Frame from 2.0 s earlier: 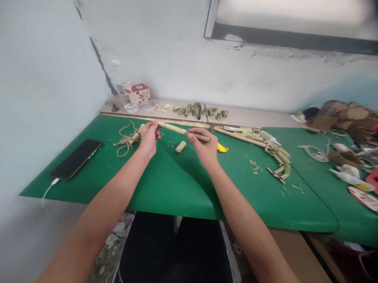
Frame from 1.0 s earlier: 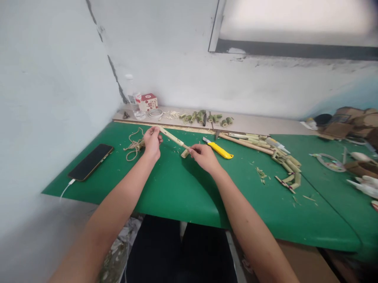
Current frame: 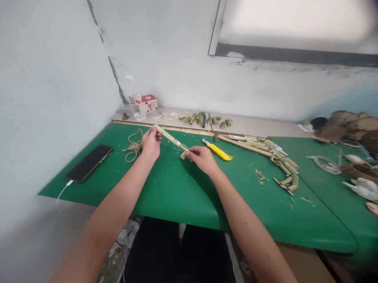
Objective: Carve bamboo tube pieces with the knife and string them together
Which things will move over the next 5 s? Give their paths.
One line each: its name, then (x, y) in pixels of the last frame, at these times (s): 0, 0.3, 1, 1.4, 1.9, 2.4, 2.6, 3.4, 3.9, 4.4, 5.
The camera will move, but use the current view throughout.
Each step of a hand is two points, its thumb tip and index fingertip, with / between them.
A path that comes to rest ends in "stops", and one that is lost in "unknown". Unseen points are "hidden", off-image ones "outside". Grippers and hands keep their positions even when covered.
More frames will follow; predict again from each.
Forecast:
long bamboo tube: (168, 136) (174, 137) (183, 140) (180, 135) (186, 135) (188, 137) (192, 136) (190, 137) (196, 137) (197, 136) (190, 141)
short length of twine: hidden hidden hidden hidden (207, 140) (210, 140) (210, 139) (212, 141) (169, 131) (177, 141) (174, 147)
left hand: (158, 122)/(156, 129) (163, 121)/(162, 128) (179, 131)/(175, 129) (173, 125)/(166, 122) (173, 127)/(171, 127) (174, 129)/(174, 131) (175, 132)/(175, 131) (175, 131)/(173, 133) (151, 123)/(152, 129) (140, 126)/(136, 125) (184, 143)/(183, 146)
right hand: (186, 153)/(185, 156) (187, 152)/(185, 156) (185, 151)/(186, 154) (190, 145)/(191, 147) (197, 141)/(198, 143) (202, 139)/(203, 140) (205, 140)/(205, 140) (203, 139)/(205, 140) (210, 138)/(210, 140) stops

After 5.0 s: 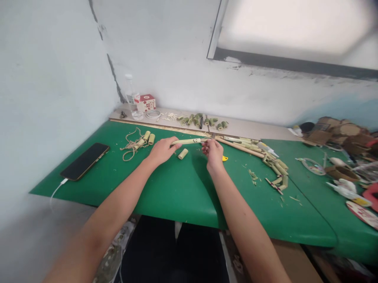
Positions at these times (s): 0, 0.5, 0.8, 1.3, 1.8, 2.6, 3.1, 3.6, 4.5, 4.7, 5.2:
long bamboo tube: (188, 141) (181, 128) (185, 137) (189, 143) (199, 140) (231, 143) (224, 150) (217, 154) (219, 154) (215, 154) (206, 157)
wooden pencil: hidden (207, 151) (197, 159) (190, 162) stops
short length of twine: (172, 147) (169, 152) (173, 150) (177, 146) (182, 143) (192, 140) (203, 165) (203, 164) (206, 162) (205, 161) (208, 177)
left hand: (181, 144)/(180, 146) (174, 134)/(172, 142) (181, 140)/(177, 147) (185, 147)/(182, 148) (182, 144)/(180, 147) (173, 140)/(173, 144) (167, 123)/(169, 120) (167, 120)/(169, 121) (166, 113)/(166, 114) (166, 111)/(166, 111) (176, 129)/(178, 129)
right hand: (206, 138)/(207, 142) (217, 135)/(217, 143) (194, 144)/(195, 145) (203, 136)/(200, 137) (216, 134)/(214, 138) (245, 138)/(240, 141) (227, 133)/(224, 135) (216, 133)/(212, 136) (222, 131)/(216, 133) (221, 131)/(213, 132) (211, 132)/(205, 135)

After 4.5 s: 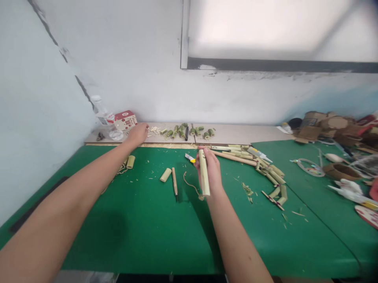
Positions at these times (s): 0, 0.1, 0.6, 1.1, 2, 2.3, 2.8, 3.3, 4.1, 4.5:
long bamboo tube: (204, 173) (203, 176) (190, 187) (172, 195) (166, 198) (167, 198) (164, 196) (166, 194) (165, 198) (167, 198)
short length of twine: (190, 185) (189, 185) (194, 204) (183, 197) (191, 208) stops
tiny pale bamboo piece: hidden hidden (155, 148) (158, 146) hidden hidden hidden hidden (176, 162) (177, 163)
left hand: (147, 129)/(149, 129) (146, 127)/(147, 126) (153, 149)/(157, 148) (158, 150)/(161, 146) (176, 163)/(176, 157) (175, 163)/(175, 162) (174, 161)/(174, 162) (174, 161)/(174, 161) (175, 162)/(175, 162) (176, 165)/(176, 162)
right hand: (203, 147)/(198, 148) (201, 147)/(195, 148) (190, 150)/(187, 152) (174, 160)/(174, 165) (169, 164)/(171, 171) (169, 165)/(172, 174) (169, 166)/(170, 167) (170, 166)/(172, 165) (171, 165)/(175, 167) (173, 164)/(178, 163)

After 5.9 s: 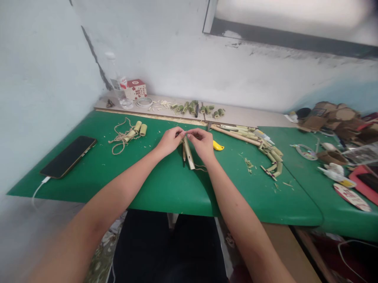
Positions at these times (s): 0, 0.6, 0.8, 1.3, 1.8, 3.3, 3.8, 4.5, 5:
short length of twine: (200, 168) (203, 171) (203, 172) (204, 172) (203, 171) (204, 176) stops

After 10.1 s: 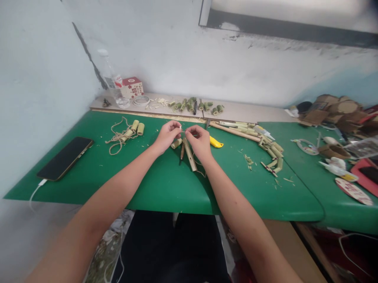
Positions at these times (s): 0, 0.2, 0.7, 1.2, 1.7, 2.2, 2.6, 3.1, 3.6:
short length of twine: (200, 172) (200, 173) (206, 181) (206, 182) (204, 182) stops
left hand: (181, 130)/(180, 129) (182, 132)/(181, 130) (185, 134)/(186, 133) (185, 134)/(186, 132) (185, 133)/(185, 132) stops

